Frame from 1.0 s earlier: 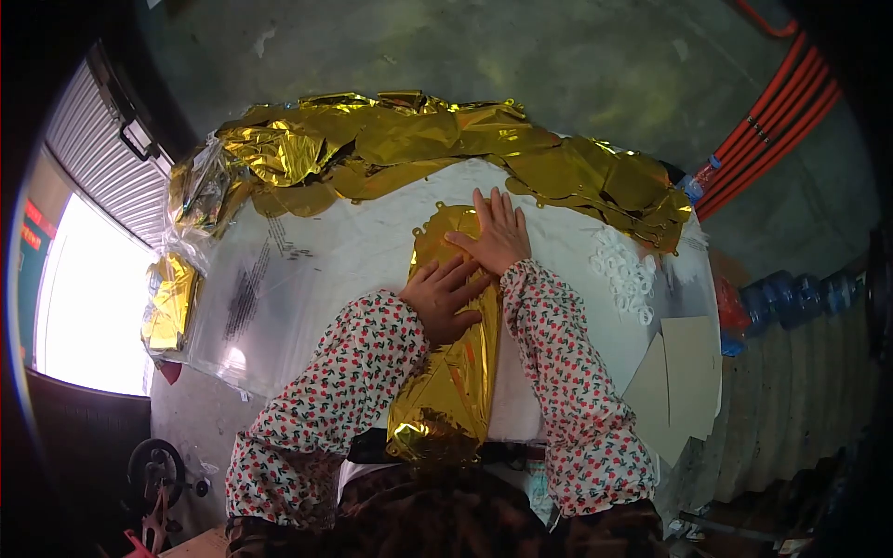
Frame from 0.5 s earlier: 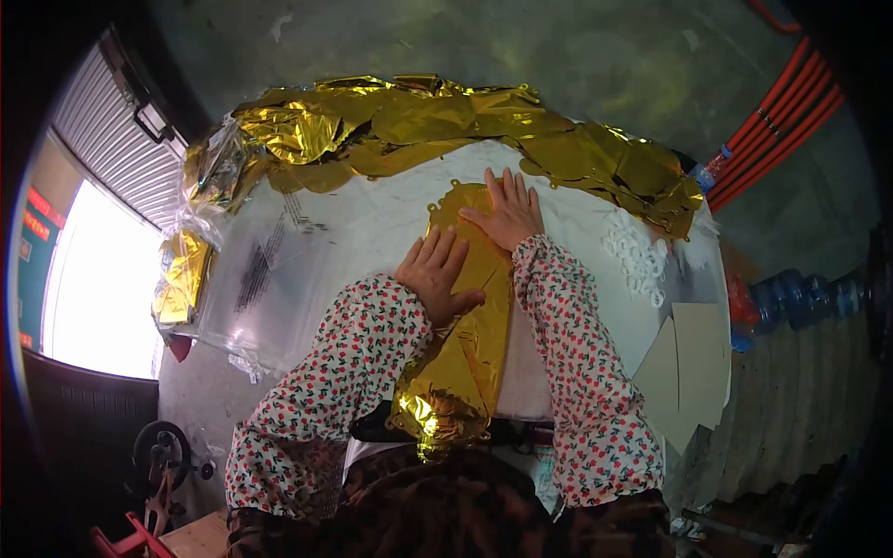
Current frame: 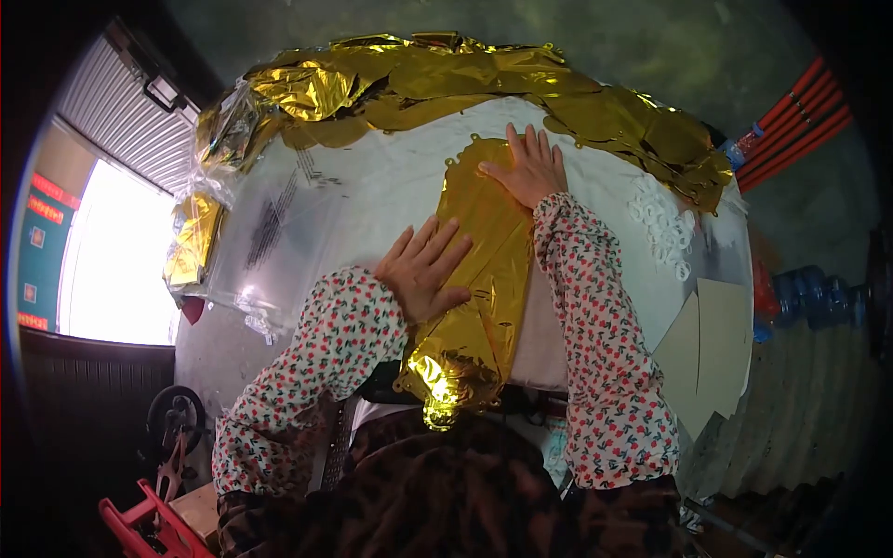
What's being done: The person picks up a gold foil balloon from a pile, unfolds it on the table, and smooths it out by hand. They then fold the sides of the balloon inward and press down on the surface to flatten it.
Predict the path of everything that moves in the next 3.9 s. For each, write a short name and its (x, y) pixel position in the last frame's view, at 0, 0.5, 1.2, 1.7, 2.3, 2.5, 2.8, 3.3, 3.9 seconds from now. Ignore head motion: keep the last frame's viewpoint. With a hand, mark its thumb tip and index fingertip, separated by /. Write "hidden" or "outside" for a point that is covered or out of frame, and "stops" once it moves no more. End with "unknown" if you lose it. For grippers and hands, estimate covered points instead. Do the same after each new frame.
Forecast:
gold foil balloon: (477, 276) (473, 275) (471, 273) (470, 274) (477, 273) (476, 273) (478, 274) (466, 298) (455, 310)
left hand: (463, 298)/(463, 236) (408, 410)/(414, 332) (400, 360)/(416, 341) (391, 364)/(393, 353) (397, 346)/(425, 320) (394, 346)/(423, 322) (396, 348)/(421, 322) (400, 373)/(418, 352) (402, 388)/(413, 368)

